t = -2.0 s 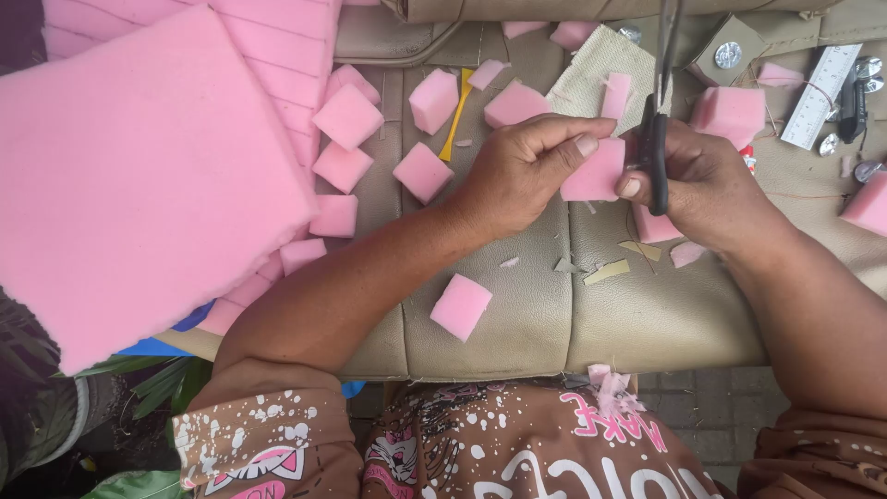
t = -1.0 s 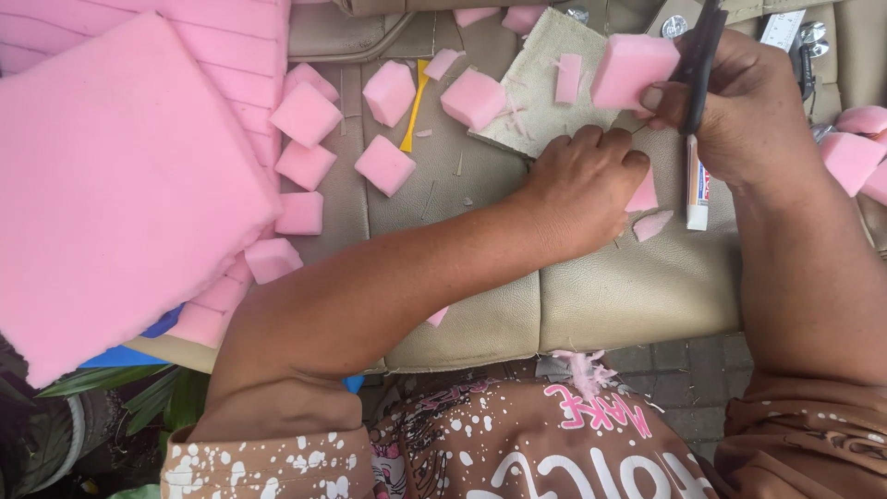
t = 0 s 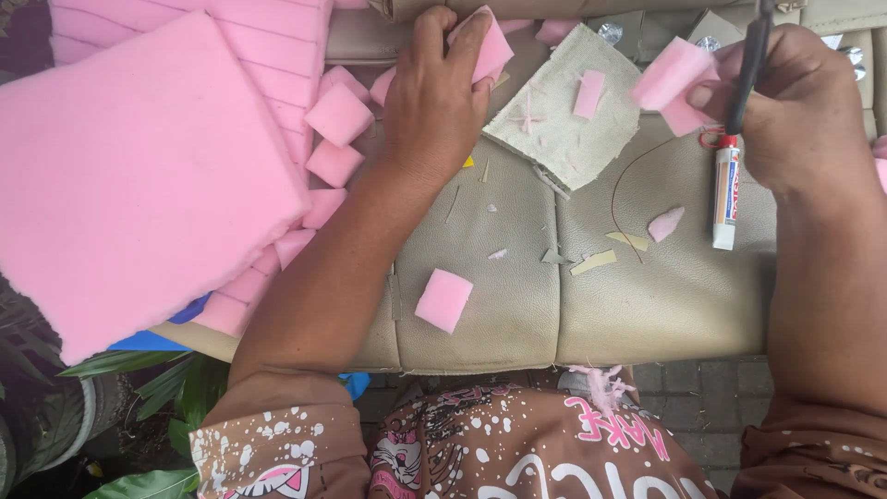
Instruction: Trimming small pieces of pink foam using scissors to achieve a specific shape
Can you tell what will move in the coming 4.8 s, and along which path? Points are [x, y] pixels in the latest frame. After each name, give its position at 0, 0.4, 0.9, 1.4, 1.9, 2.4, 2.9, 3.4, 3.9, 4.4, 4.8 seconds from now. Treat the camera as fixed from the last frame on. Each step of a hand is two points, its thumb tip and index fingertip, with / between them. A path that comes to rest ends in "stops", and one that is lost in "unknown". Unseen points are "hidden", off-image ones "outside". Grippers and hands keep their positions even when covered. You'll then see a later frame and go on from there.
black-handled scissors: [754, 55] [678, 77] [664, 46] [730, 59] [774, 62] [732, 63] [674, 58] [670, 62] [637, 74] [647, 64] [634, 85]
cream fabric piece: [568, 108] [568, 108] [586, 102] [616, 131] [622, 146] [617, 112] [597, 123] [607, 121] [583, 133] [593, 137] [584, 166]
pink foam cube: [672, 75] [593, 373] stops
thin pink foam offcut: [589, 94] [589, 94] [589, 94] [595, 137] hidden hidden hidden hidden hidden hidden hidden
left hand: [484, 89]/[481, 18] [564, 190]/[589, 104] [499, 95]/[509, 89] [566, 147]/[588, 142] [584, 158]/[570, 148] [552, 166]/[583, 157] [529, 188]/[536, 191] [561, 158]/[574, 156] [575, 215]/[582, 173] [557, 172]/[560, 177] [586, 149]/[585, 144]
right hand: [690, 95]/[727, 73] [636, 141]/[645, 95] [637, 114]/[677, 72] [645, 144]/[675, 99] [672, 164]/[682, 111] [661, 129]/[693, 83] [644, 128]/[663, 86] [635, 130]/[657, 92] [614, 145]/[642, 108] [628, 133]/[655, 98] [604, 156]/[628, 112]

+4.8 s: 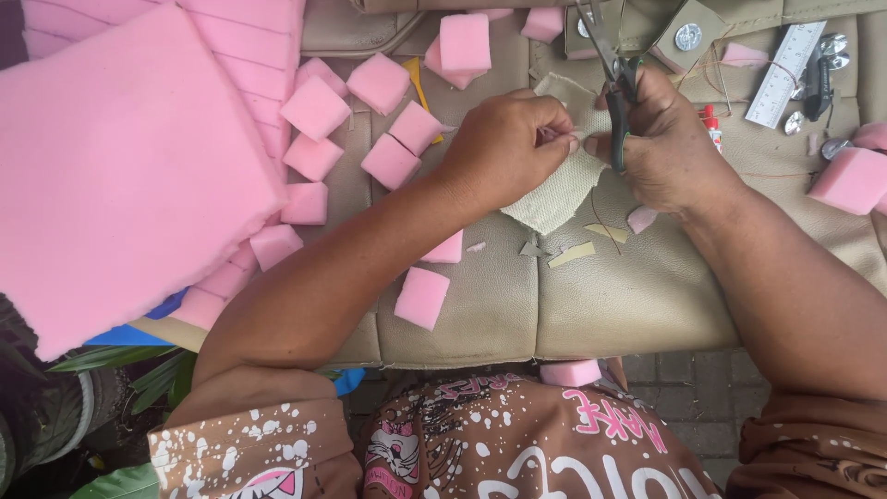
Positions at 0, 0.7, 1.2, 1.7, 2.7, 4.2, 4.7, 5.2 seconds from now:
black-handled scissors: [614, 76] [630, 46] [629, 53] [636, 90] [626, 95] [566, 137] [573, 129] [575, 121]
cream fabric piece: [563, 159] [561, 108] [555, 110] [549, 99] stops
pink foam cube: [421, 297] [472, 314] [467, 381] [463, 364] [470, 364] [464, 114] [465, 98] [465, 90]
pink foam cube: [443, 248] [451, 217] [466, 224] [498, 184] [505, 66] stops
pointed pink foam scrap: [642, 219] [666, 208] hidden hidden hidden hidden hidden hidden
left hand: [567, 142]/[566, 137] [649, 224]/[647, 232] [649, 365]/[650, 362] [484, 181]/[513, 162] [451, 385]/[506, 348] [473, 127]/[467, 99] [488, 122]/[453, 61] [466, 107]/[478, 80]
right hand: [586, 149]/[609, 104] [617, 111]/[654, 81] [613, 115]/[643, 79] [589, 158]/[600, 100] [575, 162]/[572, 140] [563, 213]/[596, 168] [563, 207]/[597, 172] [561, 202]/[574, 165]

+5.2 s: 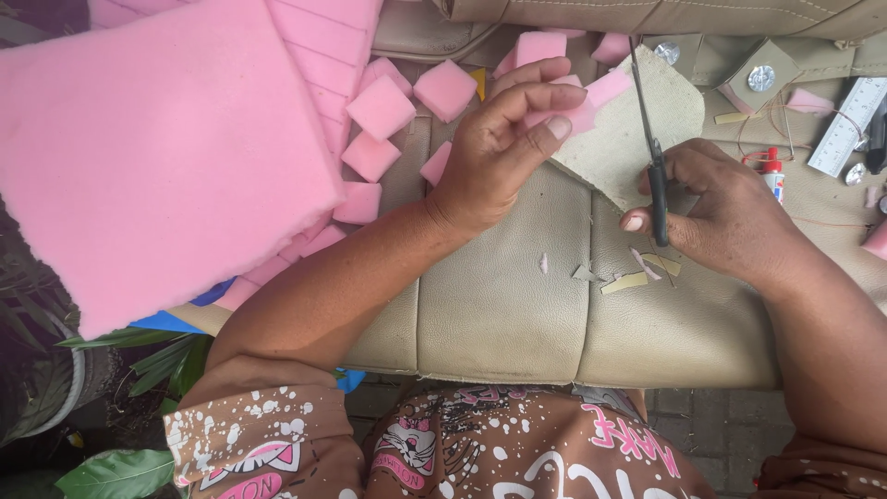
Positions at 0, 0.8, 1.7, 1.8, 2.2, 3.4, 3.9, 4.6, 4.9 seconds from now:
black-handled scissors: [653, 150] [624, 173] [620, 172] [618, 172] [615, 171] [616, 168] [634, 168] [602, 197] [598, 188]
pink foam cube: [560, 108] [542, 104] [551, 129] [550, 130] [546, 126] [542, 114] [543, 133] [586, 151] [603, 159]
left hand: [563, 125]/[576, 100] [566, 125]/[550, 60] [579, 149]/[560, 100] [577, 149]/[556, 104] [570, 140]/[549, 100] [568, 126]/[544, 85] [554, 133]/[560, 96] [618, 199]/[621, 177] [582, 175]/[609, 177]
right hand: [629, 228]/[643, 193] [620, 244]/[662, 210] [611, 246]/[656, 218] [610, 245]/[655, 219] [604, 238]/[667, 223] [609, 231]/[668, 221] [617, 241]/[664, 218] [635, 254]/[649, 221] [633, 244]/[664, 195]

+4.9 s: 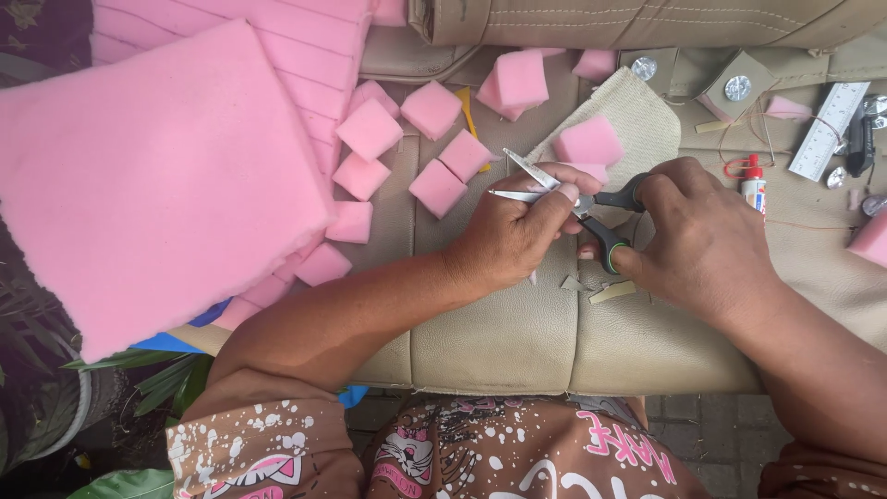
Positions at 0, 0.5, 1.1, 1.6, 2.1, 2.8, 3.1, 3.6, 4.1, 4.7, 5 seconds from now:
black-handled scissors: [582, 202] [590, 187] [601, 217] [582, 145] [577, 138] [574, 146] [575, 152] [572, 154] [617, 119] [641, 129] [609, 152]
pink foam cube: [521, 79] [521, 79] [521, 79] [521, 79] [521, 79] [521, 79] [521, 79] [521, 79] [541, 77] [534, 68] [543, 68]
pink foam cube: [431, 109] [431, 109] [431, 109] [431, 109] [431, 109] [458, 85] stops
pink foam cube: [437, 189] [437, 189] [437, 189] [437, 189] [437, 189] [511, 190] stops
pink foam cube: [464, 155] [464, 155] [464, 155] [464, 155] [464, 155] [513, 131] [525, 124] [525, 124] [525, 124] [525, 124] hidden
pink foam cube: [588, 173] [570, 190] [572, 203] [574, 215] [561, 217] stops
pink foam cube: [369, 129] [369, 129] [369, 129] [369, 129] [369, 129] [421, 109] [429, 125] stops
pink foam cube: [373, 96] [373, 96] [373, 96] [373, 96] [373, 96] [373, 96] [409, 123] [467, 168] [543, 155] stops
pink foam cube: [360, 175] [360, 175] [360, 175] [360, 175] [360, 175] [472, 151] [469, 154] hidden hidden hidden hidden
pink foam cube: [348, 222] [348, 222] [348, 222] [348, 222] [349, 210] [350, 189] hidden hidden hidden hidden hidden
pink foam cube: [323, 265] [323, 265] [323, 265] [323, 265] [366, 244] [415, 220] [433, 211] [432, 208] hidden hidden hidden
left hand: [565, 191]/[591, 193] [475, 118]/[528, 88] [614, 226]/[615, 207] [592, 226]/[577, 174] [402, 273]/[403, 215] [465, 205]/[480, 148] [393, 125]/[386, 90] [383, 225]/[371, 186] [518, 73]/[544, 21] [541, 63]/[528, 19] [555, 72]/[540, 24]
right hand: [621, 255]/[648, 206] [628, 236]/[661, 204] [606, 275]/[631, 230] [639, 197]/[646, 172] [617, 191]/[628, 188] [617, 198]/[624, 199] [618, 201]/[625, 201] [615, 203]/[627, 204] [643, 184]/[630, 175] [617, 211]/[625, 196] [603, 237]/[640, 201]

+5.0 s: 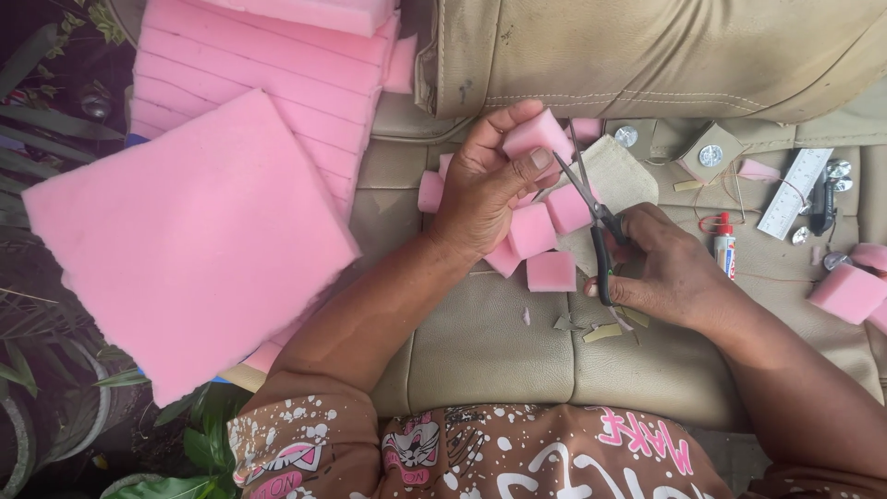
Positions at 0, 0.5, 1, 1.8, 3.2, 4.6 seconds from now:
pink foam cube: [538, 143] [551, 151] [549, 152] [544, 152] [547, 159] [544, 152]
left hand: [547, 156]/[535, 111] [567, 171]/[553, 114] [569, 171]/[555, 115] [551, 158]/[535, 105] [548, 161]/[542, 122] [554, 163]/[541, 118]
right hand: [590, 289]/[624, 258] [597, 275]/[633, 259] [595, 263]/[635, 263] [591, 268]/[614, 258] stops

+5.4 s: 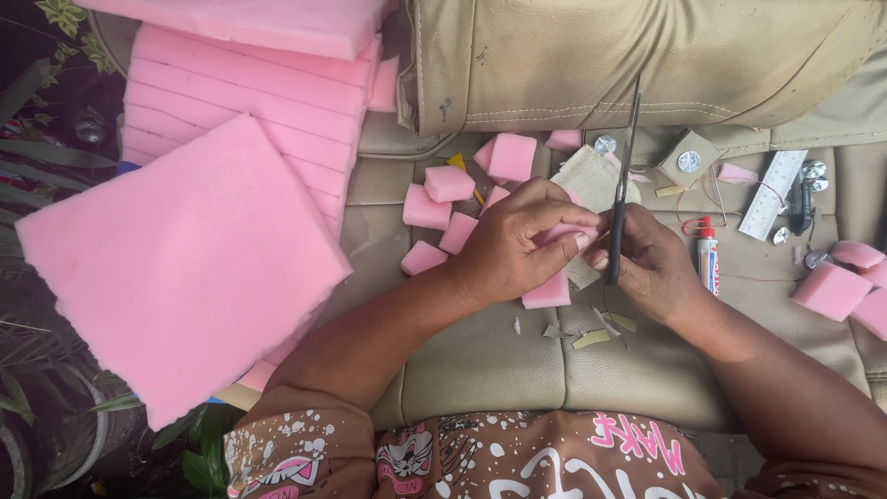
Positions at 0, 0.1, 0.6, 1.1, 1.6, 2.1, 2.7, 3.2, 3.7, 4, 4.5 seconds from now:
black-handled scissors: [621, 197] [624, 194] [606, 208] [600, 209] [612, 203] [611, 198] [615, 195] [606, 200] [596, 204] stops
pink foam cube: [568, 236] [566, 241] [573, 241] [573, 244] [585, 242] [583, 239] [580, 238] [572, 227] [569, 237] stops
left hand: [582, 234]/[593, 218] [583, 241]/[595, 226] [587, 243]/[579, 231] [592, 248]/[593, 227] [585, 238]/[591, 223] [585, 238]/[596, 213] [582, 236]/[595, 212] [577, 230]/[586, 199] [582, 238]/[592, 212] stops
right hand: [592, 252]/[599, 232] [590, 254]/[596, 229] [587, 257]/[594, 245] [590, 260]/[600, 249] [593, 252]/[601, 241] [590, 252]/[598, 240] [592, 250]/[599, 245] [586, 254]/[597, 249] stops

